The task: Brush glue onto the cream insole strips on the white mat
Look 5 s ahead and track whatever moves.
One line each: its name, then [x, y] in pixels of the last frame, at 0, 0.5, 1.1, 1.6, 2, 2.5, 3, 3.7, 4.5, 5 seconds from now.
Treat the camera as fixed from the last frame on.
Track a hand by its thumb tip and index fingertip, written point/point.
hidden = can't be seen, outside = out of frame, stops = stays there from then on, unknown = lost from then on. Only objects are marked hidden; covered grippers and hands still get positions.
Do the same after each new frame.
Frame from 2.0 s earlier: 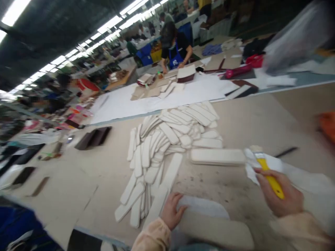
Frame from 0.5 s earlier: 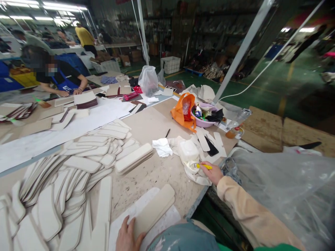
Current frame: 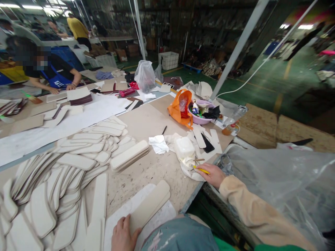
yellow-handled glue brush: [200, 169] [204, 170] [175, 191] [139, 224] [136, 225] [155, 205] [171, 190] [143, 225] [174, 192] [141, 223]
left hand: [135, 226]/[128, 217] [135, 232]/[128, 218] [131, 237]/[122, 226] stops
right hand: [198, 172]/[195, 169] [201, 173]/[197, 168] [176, 192]/[174, 189] [142, 223]/[140, 223] [138, 225]/[137, 225] [155, 206]/[153, 205] [170, 193]/[169, 191] [143, 227]/[141, 227] [174, 193]/[172, 193] [142, 225]/[140, 224]

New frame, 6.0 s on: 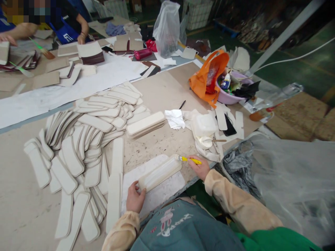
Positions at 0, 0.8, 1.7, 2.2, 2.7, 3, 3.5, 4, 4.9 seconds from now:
yellow-handled glue brush: [188, 160] [176, 171] [182, 162] [178, 165] [173, 168] [178, 174] [179, 160] [177, 154] [181, 151]
narrow cream insole strip: [114, 202] [114, 202] [114, 192] [125, 192] [139, 193] [167, 193] [160, 174] stops
left hand: [144, 188]/[138, 182] [144, 188]/[138, 182] [116, 204]/[106, 200] unknown
right hand: [188, 161]/[186, 160] [178, 172]/[174, 171] [182, 170]/[180, 163] unknown

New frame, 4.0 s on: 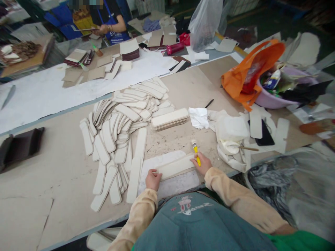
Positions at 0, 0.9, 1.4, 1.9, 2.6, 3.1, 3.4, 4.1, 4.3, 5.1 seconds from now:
yellow-handled glue brush: [196, 153] [201, 151] [199, 150] [199, 149] [190, 135] [186, 120] [184, 116] [195, 119] [195, 118] [200, 110]
wide beige insole strip: [176, 167] [176, 167] [176, 167] [176, 167] [174, 164] [169, 164] [170, 158] [175, 158] [175, 157] [172, 130]
narrow cream insole strip: [176, 167] [177, 166] [177, 166] [176, 166] [174, 164] [168, 165] [169, 160] [175, 158] [175, 157] [172, 129]
left hand: [160, 174]/[156, 172] [160, 172]/[157, 171] [161, 172]/[157, 171] [161, 172]/[157, 171] [175, 165]/[174, 167] [156, 158]/[168, 161] [163, 180]/[171, 166] [170, 176]/[176, 161] [170, 174]/[176, 160] [158, 137]/[154, 138]
right hand: [194, 159]/[195, 159] [196, 160]/[199, 158] [196, 159]/[198, 156] [196, 158]/[198, 155] [186, 149]/[193, 143] [175, 130]/[186, 125] [176, 126]/[187, 120] [186, 127]/[196, 123] [186, 126]/[195, 121] [192, 113]/[198, 112]

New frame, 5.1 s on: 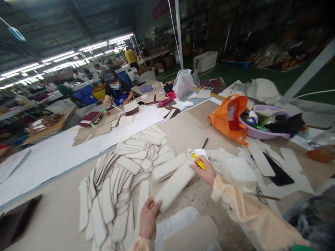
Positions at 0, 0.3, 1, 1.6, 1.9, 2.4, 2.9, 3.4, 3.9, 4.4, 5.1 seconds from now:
yellow-handled glue brush: [197, 160] [188, 152] [189, 151] [189, 158] [195, 183] outside outside [205, 245] [224, 241] outside [231, 249]
wide beige insole strip: [175, 185] [169, 167] stops
narrow cream insole strip: [175, 185] [169, 167] stops
left hand: [161, 200]/[157, 199] [155, 173]/[151, 174] [155, 170]/[152, 171] [153, 213]/[150, 207] outside/[165, 250] outside outside outside outside outside outside
right hand: [191, 165]/[196, 162] [185, 157]/[188, 156] [185, 156]/[188, 155] [188, 167]/[189, 165] [196, 192]/[193, 185] outside outside outside/[203, 245] [223, 246]/[220, 238] outside outside/[226, 247]

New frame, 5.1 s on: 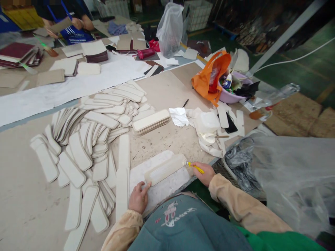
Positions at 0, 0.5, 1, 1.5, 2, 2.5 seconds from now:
yellow-handled glue brush: [194, 167] [167, 186] [183, 170] [179, 178] [173, 179] [161, 179]
right hand: [193, 168]/[191, 167] [166, 189]/[165, 187] [182, 172]/[180, 171] [179, 180]/[175, 177] [174, 181]/[170, 178] [161, 182]/[158, 181]

